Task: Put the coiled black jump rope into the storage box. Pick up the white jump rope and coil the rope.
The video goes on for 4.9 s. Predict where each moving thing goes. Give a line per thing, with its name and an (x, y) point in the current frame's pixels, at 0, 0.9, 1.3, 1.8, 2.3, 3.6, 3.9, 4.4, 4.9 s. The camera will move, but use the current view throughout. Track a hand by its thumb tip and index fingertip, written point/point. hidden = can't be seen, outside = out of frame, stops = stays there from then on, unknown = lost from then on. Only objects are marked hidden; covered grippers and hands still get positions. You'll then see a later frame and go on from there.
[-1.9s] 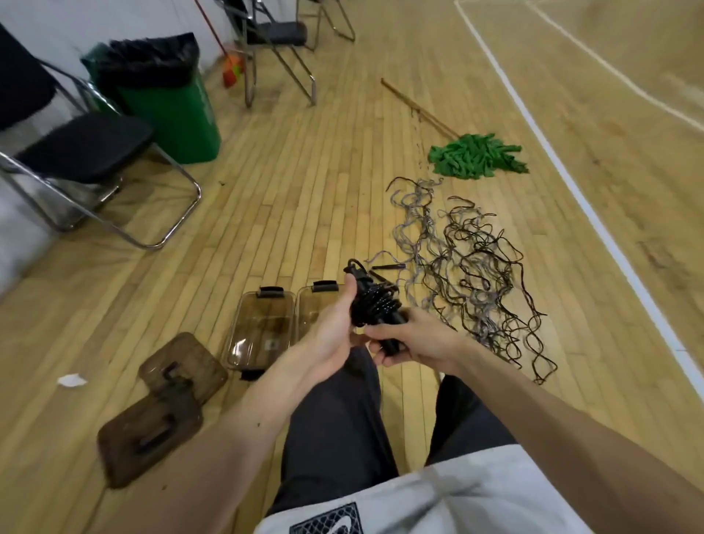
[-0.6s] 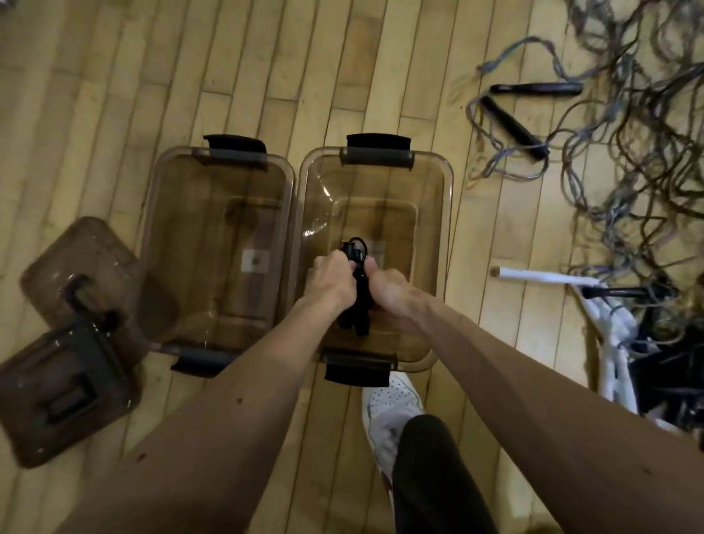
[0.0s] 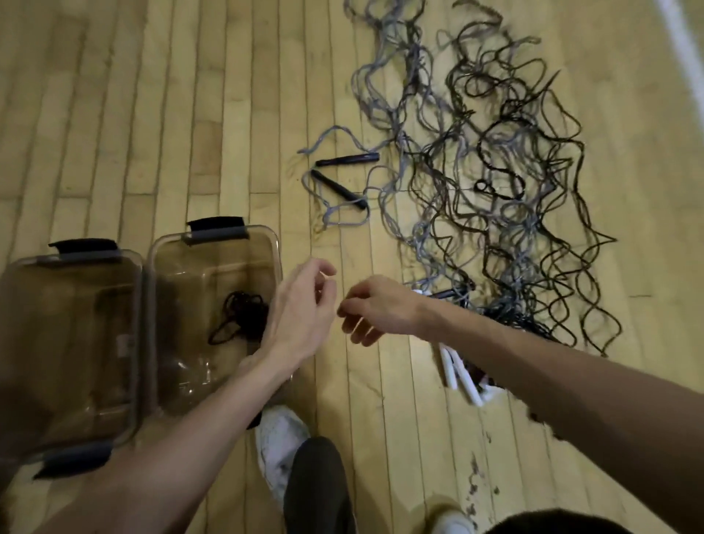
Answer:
white-handled jump rope with gray cord: (456, 368) (442, 368) outside hidden hidden hidden hidden hidden hidden
left hand: (331, 276)/(334, 270) (447, 338)/(439, 345) outside unknown
right hand: (345, 304)/(341, 320) (438, 347)/(440, 357) outside unknown

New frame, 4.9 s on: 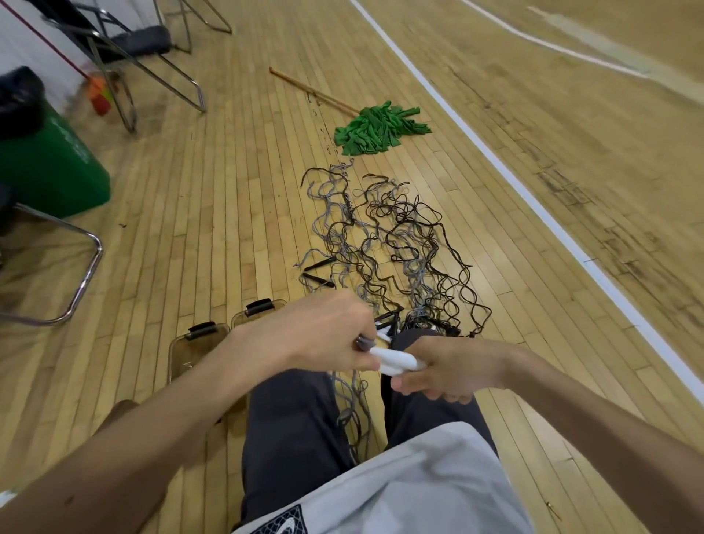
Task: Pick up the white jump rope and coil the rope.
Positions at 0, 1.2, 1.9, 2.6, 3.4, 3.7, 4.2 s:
white-handled jump rope with gray cord: (392, 359) (377, 348) (430, 287) (384, 366) (385, 365) (393, 327) (414, 305)
left hand: (385, 360)/(354, 353) (405, 319)/(378, 347) (394, 336)/(382, 356) (398, 327)/(390, 332) (397, 334)/(396, 341) (383, 328)/(390, 348) (396, 342)/(406, 353)
right hand: (390, 381)/(411, 390) (383, 335)/(411, 380) (430, 270)/(439, 316) (382, 347)/(418, 390) (381, 400)/(422, 400) (393, 364)/(416, 366) (410, 331)/(431, 346)

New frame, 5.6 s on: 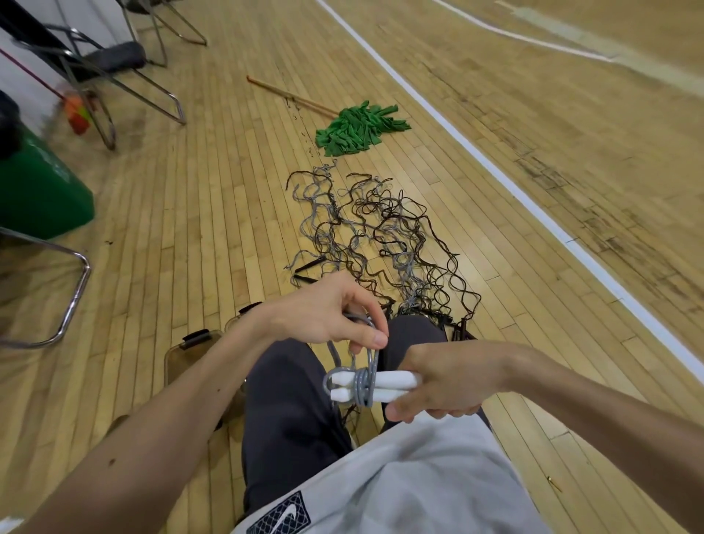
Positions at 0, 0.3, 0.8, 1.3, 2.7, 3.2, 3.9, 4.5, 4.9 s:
white-handled jump rope with gray cord: (370, 385) (359, 390) (363, 340) (382, 297) (376, 358) (370, 382) (371, 319) (424, 270) (404, 298)
left hand: (388, 339)/(385, 337) (406, 347)/(389, 354) (374, 342)/(379, 348) (368, 302)/(379, 342) (392, 316)/(387, 315) (384, 329)/(386, 335) (369, 324)/(369, 333) (371, 315)/(369, 343) (379, 328)/(359, 334)
right hand: (384, 409)/(415, 415) (357, 400)/(404, 423) (360, 352)/(394, 394) (379, 326)/(393, 342) (383, 379)/(409, 393) (380, 408)/(405, 419) (371, 368)/(380, 369) (412, 307)/(435, 312) (399, 329)/(422, 337)

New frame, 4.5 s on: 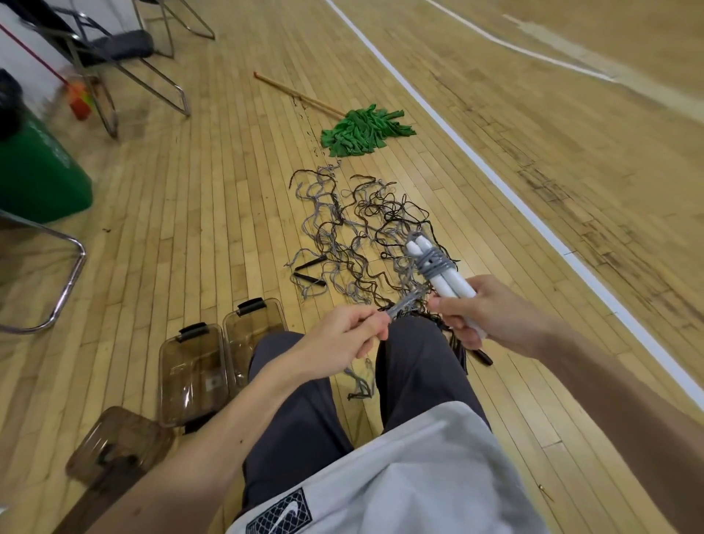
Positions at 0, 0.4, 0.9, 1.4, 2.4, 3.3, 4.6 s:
white-handled jump rope with gray cord: (439, 271) (417, 298) (386, 350) (377, 375) (406, 290) (405, 336) (366, 381)
left hand: (384, 313)/(380, 341) (393, 326)/(372, 332) (410, 331)/(399, 319) (405, 339)/(397, 337) (385, 321)/(390, 336) (393, 339)/(382, 330) (399, 357)/(389, 358)
right hand: (426, 307)/(449, 313) (410, 329)/(433, 338) (394, 382)/(418, 387) (395, 402)/(429, 406) (395, 332)/(405, 338) (390, 360)/(403, 365) (375, 397)/(388, 414)

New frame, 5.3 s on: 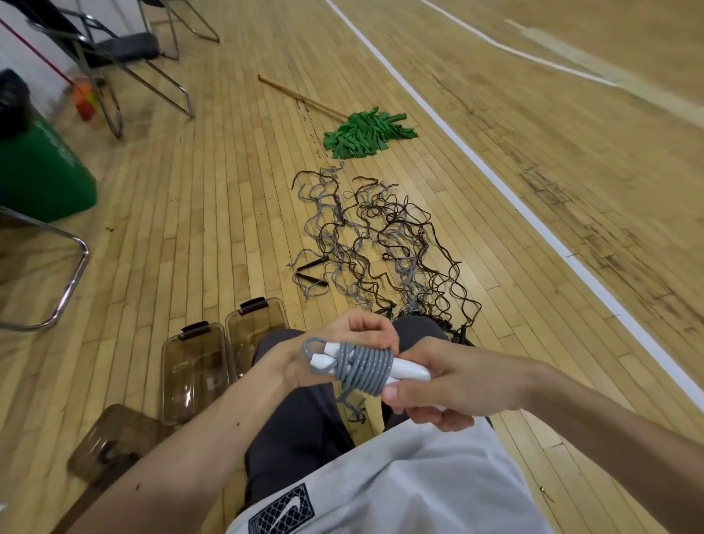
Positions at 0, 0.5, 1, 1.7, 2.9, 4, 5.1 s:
white-handled jump rope with gray cord: (366, 368) (406, 288) (420, 293) (386, 360) (383, 298) (401, 314) (364, 375)
left hand: (405, 339)/(401, 352) (388, 327)/(393, 356) (403, 335)/(386, 342) (418, 330)/(410, 326) (372, 307)/(388, 313) (401, 335)/(391, 329) (416, 342)/(406, 346)
right hand: (379, 393)/(415, 410) (407, 331)/(416, 333) (418, 326)/(430, 330) (405, 393)/(426, 393) (389, 345)/(389, 328) (403, 344)/(408, 347) (380, 402)/(411, 417)

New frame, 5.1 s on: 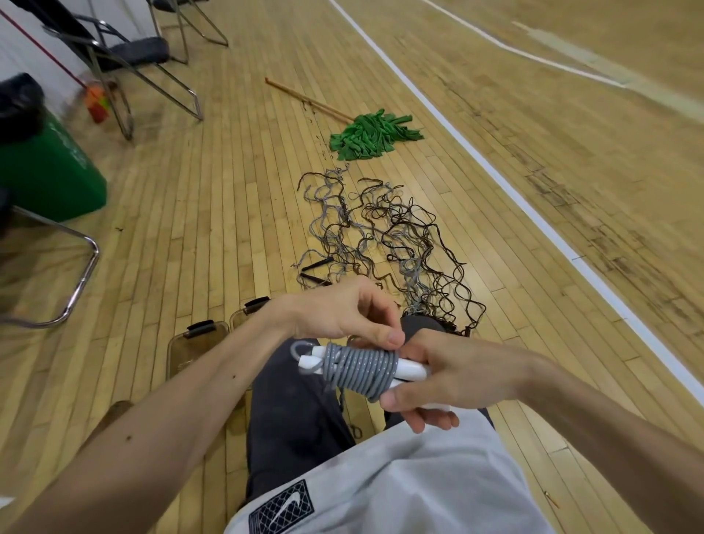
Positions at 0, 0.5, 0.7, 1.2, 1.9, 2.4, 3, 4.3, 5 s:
white-handled jump rope with gray cord: (363, 370) (369, 331) (390, 293) (416, 288) (383, 369) (361, 376) (377, 315) (401, 344) (364, 366)
left hand: (414, 338)/(405, 342) (379, 317)/(382, 322) (382, 314)/(397, 319) (397, 349)/(395, 360) (413, 362)/(405, 339) (397, 368)/(391, 340) (372, 326)/(380, 336) (406, 351)/(387, 338) (398, 328)/(388, 333)
right hand: (378, 396)/(408, 411) (383, 379)/(377, 339) (387, 341)/(389, 305) (410, 322)/(420, 293) (390, 397)/(403, 394) (361, 393)/(387, 401) (386, 339)/(374, 281) (407, 303)/(408, 374) (366, 381)/(382, 385)

